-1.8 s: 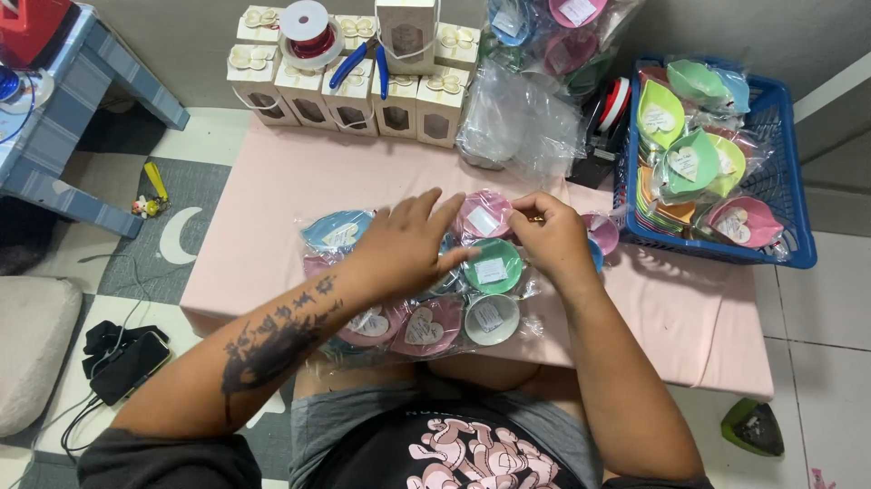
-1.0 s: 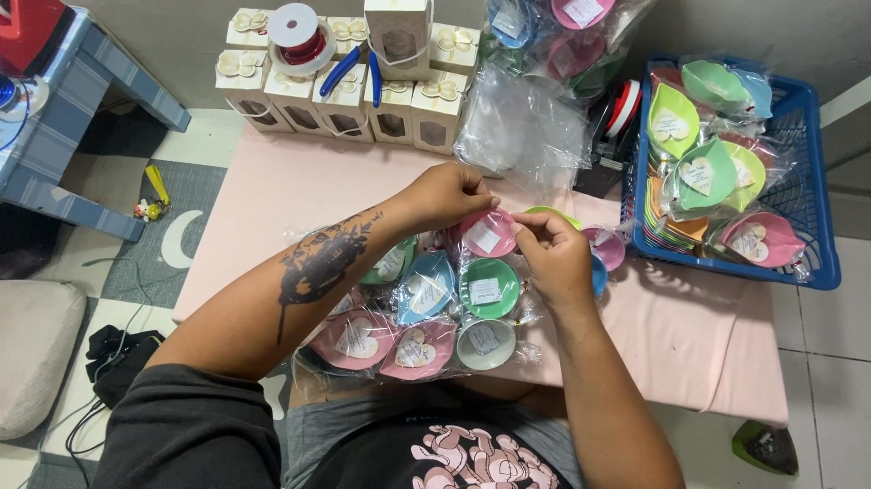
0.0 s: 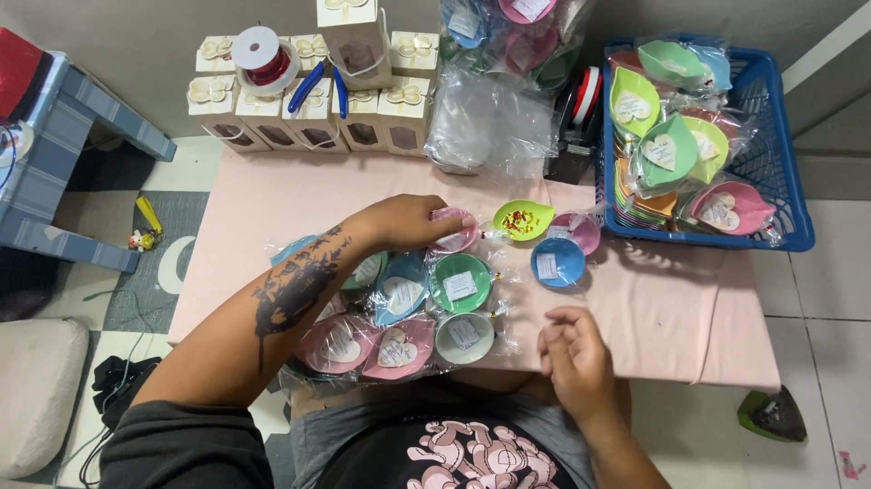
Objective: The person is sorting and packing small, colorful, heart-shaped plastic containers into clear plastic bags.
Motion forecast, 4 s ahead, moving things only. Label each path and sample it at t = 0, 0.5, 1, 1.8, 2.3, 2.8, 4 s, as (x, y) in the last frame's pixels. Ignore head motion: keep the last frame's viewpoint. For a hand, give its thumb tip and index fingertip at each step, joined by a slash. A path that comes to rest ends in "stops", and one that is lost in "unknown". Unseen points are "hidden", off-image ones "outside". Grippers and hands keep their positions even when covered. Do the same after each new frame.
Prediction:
large clear bag of colorful dishes: (395, 296) (389, 309) (433, 256) (434, 299) (438, 286) (443, 261) (444, 252)
left hand: (471, 221)/(447, 218) (425, 220)/(427, 213) (382, 373)/(283, 200) (460, 340)/(461, 300) (433, 285)/(450, 283) (488, 307)/(475, 260) (476, 307)/(500, 243)
right hand: (549, 329)/(546, 321) (451, 382)/(475, 332) (481, 310)/(549, 248) (543, 321)/(512, 297) (514, 266)/(510, 231) (565, 215)/(569, 206) (538, 204)/(570, 172)

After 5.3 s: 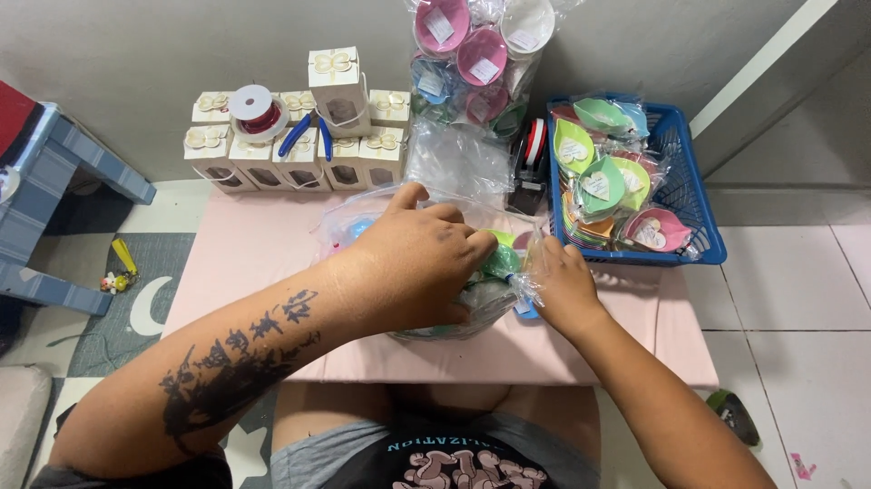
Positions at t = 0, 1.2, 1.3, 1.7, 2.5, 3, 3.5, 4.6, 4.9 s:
large clear bag of colorful dishes: (435, 272) (418, 276) (420, 275) (422, 268) (426, 271) (425, 273) (430, 272) (449, 256) (450, 256)
wrapped round blue bowl: (528, 304) (486, 224) (480, 226) (483, 226) (469, 239) (481, 240) (483, 228) (502, 229) (499, 233)
left hand: (460, 317)/(470, 257) (479, 219)/(449, 191) (468, 199)/(461, 170) (466, 185)/(460, 194) (483, 171)/(467, 184) (474, 171)/(464, 168) (500, 246)/(482, 192) (326, 304)/(309, 139) (411, 347)/(362, 187)
right hand: (534, 272)/(533, 261) (538, 222)/(515, 232) (535, 219)/(510, 235) (493, 235)/(489, 218) (495, 247)/(484, 230) (477, 252)/(481, 225) (510, 198)/(506, 151) (540, 185)/(537, 185) (617, 302)/(578, 190)

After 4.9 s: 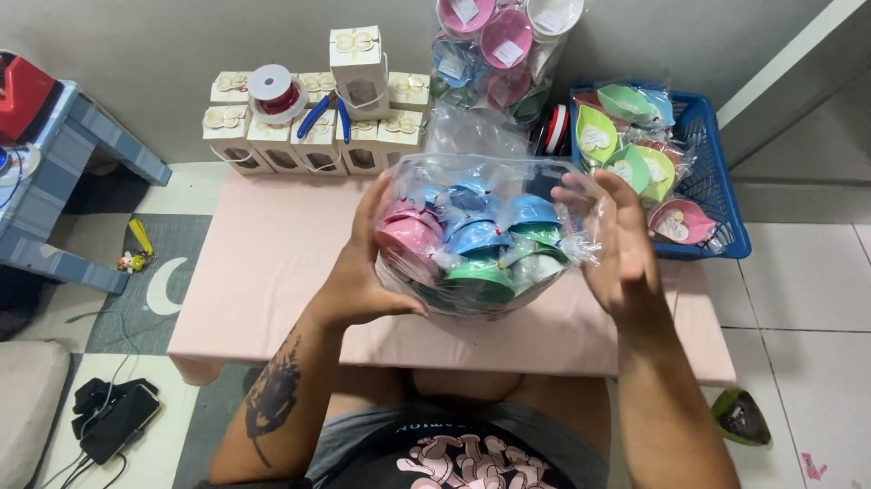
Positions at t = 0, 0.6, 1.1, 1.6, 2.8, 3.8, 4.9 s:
large clear bag of colorful dishes: (476, 238) (387, 262) (386, 274) (380, 275) (369, 276) (375, 271) (377, 270)
left hand: (431, 329)/(386, 168) (436, 210)/(426, 143) (456, 230)/(456, 193) (482, 266)/(471, 220) (475, 270)/(465, 224) (461, 251)/(459, 212) (460, 251)/(459, 211)
right hand: (645, 290)/(606, 176) (464, 291)/(466, 269) (476, 338)/(479, 323) (503, 307)/(516, 280) (478, 236)/(468, 216) (480, 283)/(481, 261) (539, 259)/(546, 262)

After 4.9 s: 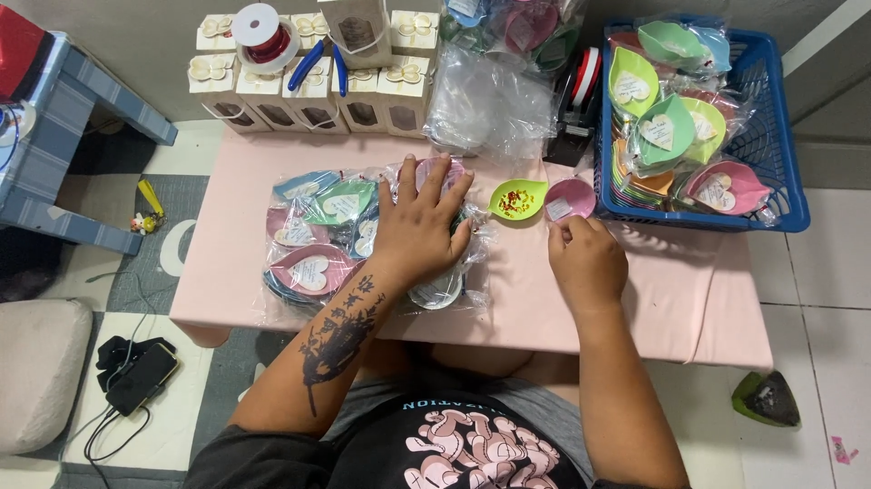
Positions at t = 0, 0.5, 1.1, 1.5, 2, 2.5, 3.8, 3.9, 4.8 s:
large clear bag of colorful dishes: (374, 242) (372, 241) (370, 249) (356, 251) (357, 246) (353, 253) (376, 241) (380, 239) (372, 243)
left hand: (466, 221)/(467, 176) (467, 222)/(466, 177) (459, 251)/(459, 178) (423, 249)/(428, 165) (323, 229)/(331, 130) (318, 241)/(338, 144) (471, 231)/(482, 194) (425, 205)/(446, 168) (376, 219)/(361, 178)
right hand: (556, 230)/(564, 234) (525, 228)/(517, 217) (483, 266)/(475, 247) (468, 245)/(467, 246) (435, 250)/(437, 253) (451, 237)/(419, 192) (492, 225)/(500, 193) (490, 232)/(505, 199) (399, 228)/(416, 191)

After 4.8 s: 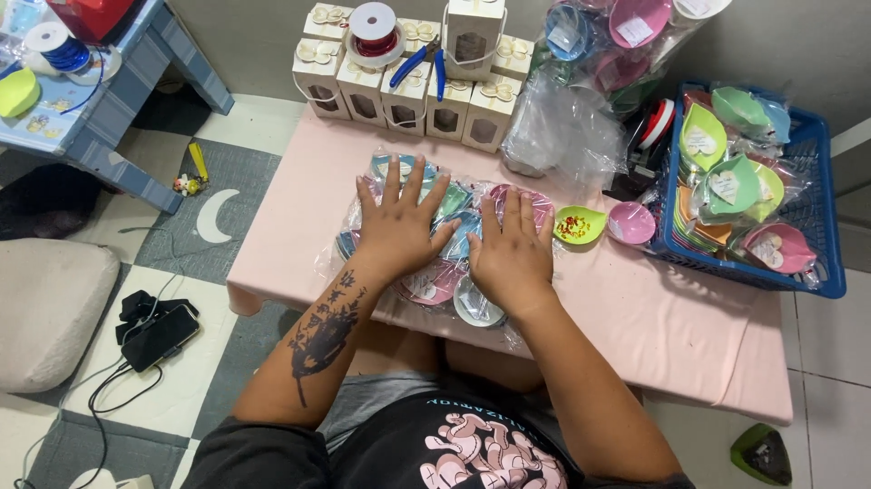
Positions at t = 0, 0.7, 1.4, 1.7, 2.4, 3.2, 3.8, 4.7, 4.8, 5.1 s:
large clear bag of colorful dishes: (442, 242) (442, 243) (442, 246) (441, 241) (458, 245) (457, 230) (442, 227) (425, 223) (426, 225) (430, 233)
wrapped round pink bowl: (630, 223) (630, 223) (630, 223) (630, 223) (629, 225) (613, 266) (588, 278) (604, 287) stops
left hand: (457, 221)/(444, 179) (441, 222)/(421, 178) (455, 239)/(444, 189) (443, 232)/(425, 187) (441, 221)/(439, 180) (524, 313)/(529, 250) (484, 282)/(517, 242) (456, 276)/(487, 233) (448, 279)/(479, 233) (479, 263)/(514, 222)
right hand: (471, 233)/(489, 200) (471, 235)/(486, 201) (473, 237)/(486, 202) (471, 237)/(486, 202) (626, 251)/(641, 225) (622, 286)/(619, 283) (570, 310)/(574, 303) (502, 270)/(496, 273) (503, 267)/(497, 276) (508, 275)/(501, 292)

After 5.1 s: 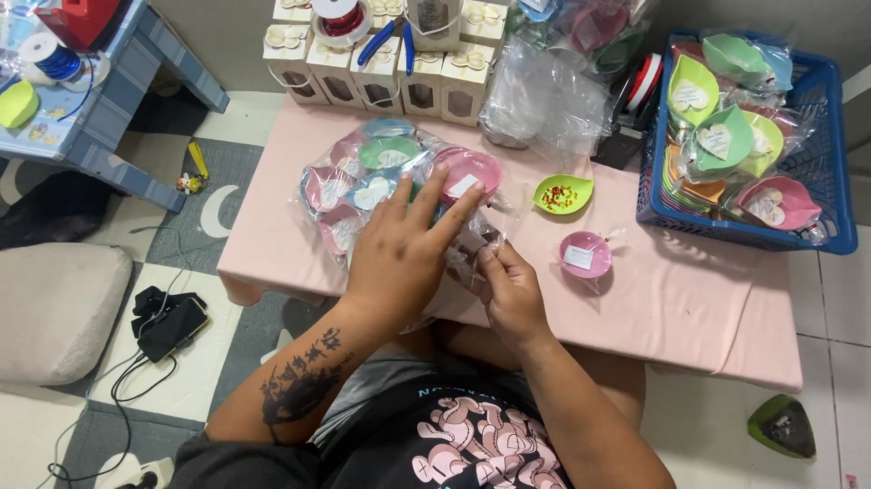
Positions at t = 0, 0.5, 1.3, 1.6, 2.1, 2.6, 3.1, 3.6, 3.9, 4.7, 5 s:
large clear bag of colorful dishes: (395, 206) (408, 204) (395, 211) (387, 212) (389, 207) (398, 203) (404, 198) (409, 194) (408, 195) (398, 205) (395, 209)
wrapped round pink bowl: (585, 255) (585, 255) (585, 255) (585, 255) (585, 255) (585, 255) (583, 255) (741, 202) outside (797, 128) (797, 128)
left hand: (445, 235)/(474, 189) (478, 301)/(487, 222) (472, 220)/(484, 180) (481, 237)/(489, 191) (478, 228)/(495, 198) (421, 300)/(460, 238) (453, 290)/(450, 226) (436, 243)/(440, 203) (437, 240)/(441, 208) (398, 310)/(366, 297) (408, 316)/(379, 303)
right hand: (481, 247)/(473, 264) (484, 256)/(471, 266) (482, 265)/(484, 281) (491, 238)/(486, 239) (499, 234)/(486, 242) (507, 226)/(494, 232) (593, 256)/(610, 239) (775, 199)/(802, 189) outside (500, 274)/(505, 264) (434, 303)/(457, 279)

